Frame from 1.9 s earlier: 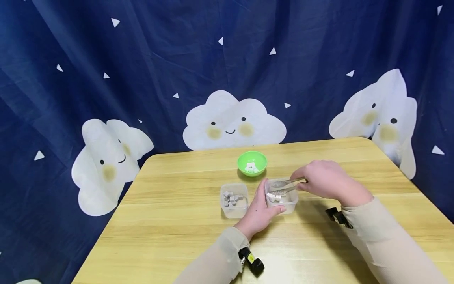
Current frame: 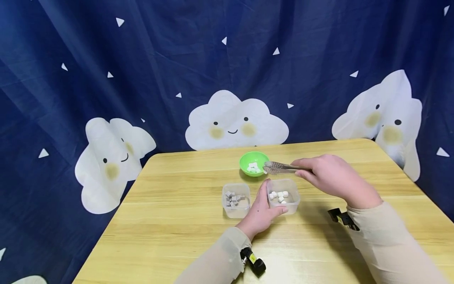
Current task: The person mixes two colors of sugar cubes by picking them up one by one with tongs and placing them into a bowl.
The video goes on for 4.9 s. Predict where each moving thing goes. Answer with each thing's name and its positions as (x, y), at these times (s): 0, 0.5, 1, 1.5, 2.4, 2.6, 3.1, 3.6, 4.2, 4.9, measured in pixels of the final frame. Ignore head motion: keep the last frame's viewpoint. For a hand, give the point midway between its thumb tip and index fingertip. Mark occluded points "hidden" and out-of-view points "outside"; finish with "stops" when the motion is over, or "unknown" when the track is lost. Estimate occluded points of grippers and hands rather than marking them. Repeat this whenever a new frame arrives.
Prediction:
metal tongs: (285, 168) (282, 164) (284, 164) (289, 167) (293, 184) (292, 188) (290, 191) (291, 186) (286, 171) (281, 162)
white sugar cube: hidden hidden hidden hidden hidden hidden hidden (273, 194) (269, 176) hidden
right hand: (293, 170) (286, 167) (288, 166) (293, 170) (300, 185) (298, 190) (300, 195) (297, 189) (294, 173) (286, 164)

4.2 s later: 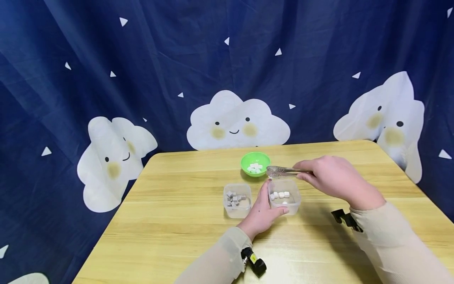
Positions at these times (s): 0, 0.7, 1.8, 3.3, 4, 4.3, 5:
metal tongs: (288, 171) (283, 162) (289, 169) (288, 195) (289, 175) (283, 167) (278, 156)
white sugar cube: (285, 203) (285, 203) (285, 203) hidden (272, 179) (266, 168) hidden
right hand: (295, 174) (288, 164) (297, 171) (298, 195) (296, 176) (289, 169) (283, 158)

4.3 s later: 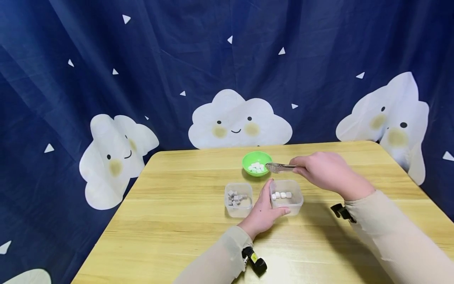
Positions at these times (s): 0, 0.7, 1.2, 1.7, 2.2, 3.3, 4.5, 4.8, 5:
metal tongs: (285, 167) (281, 156) (287, 154) (291, 163) (293, 188) (290, 192) (295, 179) (291, 170) (287, 164)
white sugar cube: hidden hidden hidden hidden hidden (278, 195) (276, 181) (272, 170) (269, 162)
right hand: (292, 169) (285, 158) (294, 158) (297, 167) (301, 189) (297, 196) (301, 183) (297, 174) (292, 168)

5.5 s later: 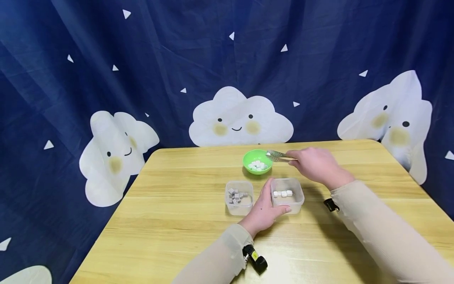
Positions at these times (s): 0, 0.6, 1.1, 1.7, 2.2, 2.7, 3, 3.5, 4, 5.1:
metal tongs: (284, 157) (285, 158) (292, 164) (298, 183) (292, 190) (292, 192) (292, 192) (294, 175) (287, 157) (286, 157)
white sugar cube: (275, 194) (275, 194) (275, 194) (275, 194) (275, 194) (276, 193) (276, 193) (274, 174) (270, 152) hidden
right hand: (288, 160) (288, 163) (296, 167) (304, 185) (299, 194) (299, 195) (298, 195) (301, 177) (292, 161) (289, 160)

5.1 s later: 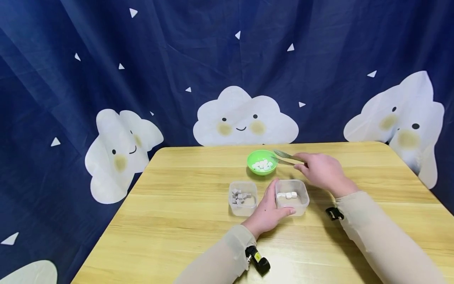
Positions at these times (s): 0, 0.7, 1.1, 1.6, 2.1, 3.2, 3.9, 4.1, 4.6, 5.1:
metal tongs: (290, 158) (300, 168) (304, 186) (297, 195) (296, 193) (298, 176) (292, 164) (289, 162) (284, 159) (289, 160)
white sugar cube: hidden hidden hidden hidden (282, 196) (277, 175) (273, 160) (272, 157) hidden hidden
right hand: (293, 161) (306, 170) (312, 188) (305, 198) (305, 197) (304, 179) (297, 166) (294, 164) (288, 162) (294, 165)

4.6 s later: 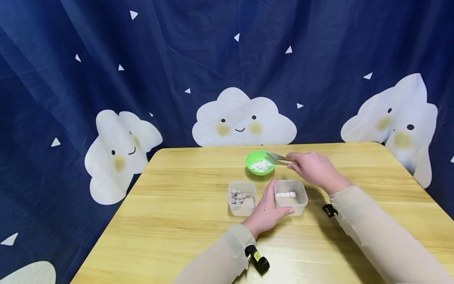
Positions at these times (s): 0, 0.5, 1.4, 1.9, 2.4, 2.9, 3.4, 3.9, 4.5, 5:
metal tongs: (283, 159) (288, 160) (304, 179) (300, 191) (296, 198) (290, 193) (297, 200) (295, 180) (286, 155) (280, 152)
white sugar cube: hidden hidden hidden hidden hidden hidden hidden (278, 181) (271, 154) hidden
right hand: (287, 162) (292, 165) (309, 181) (308, 193) (307, 197) (300, 195) (305, 204) (303, 182) (293, 159) (285, 155)

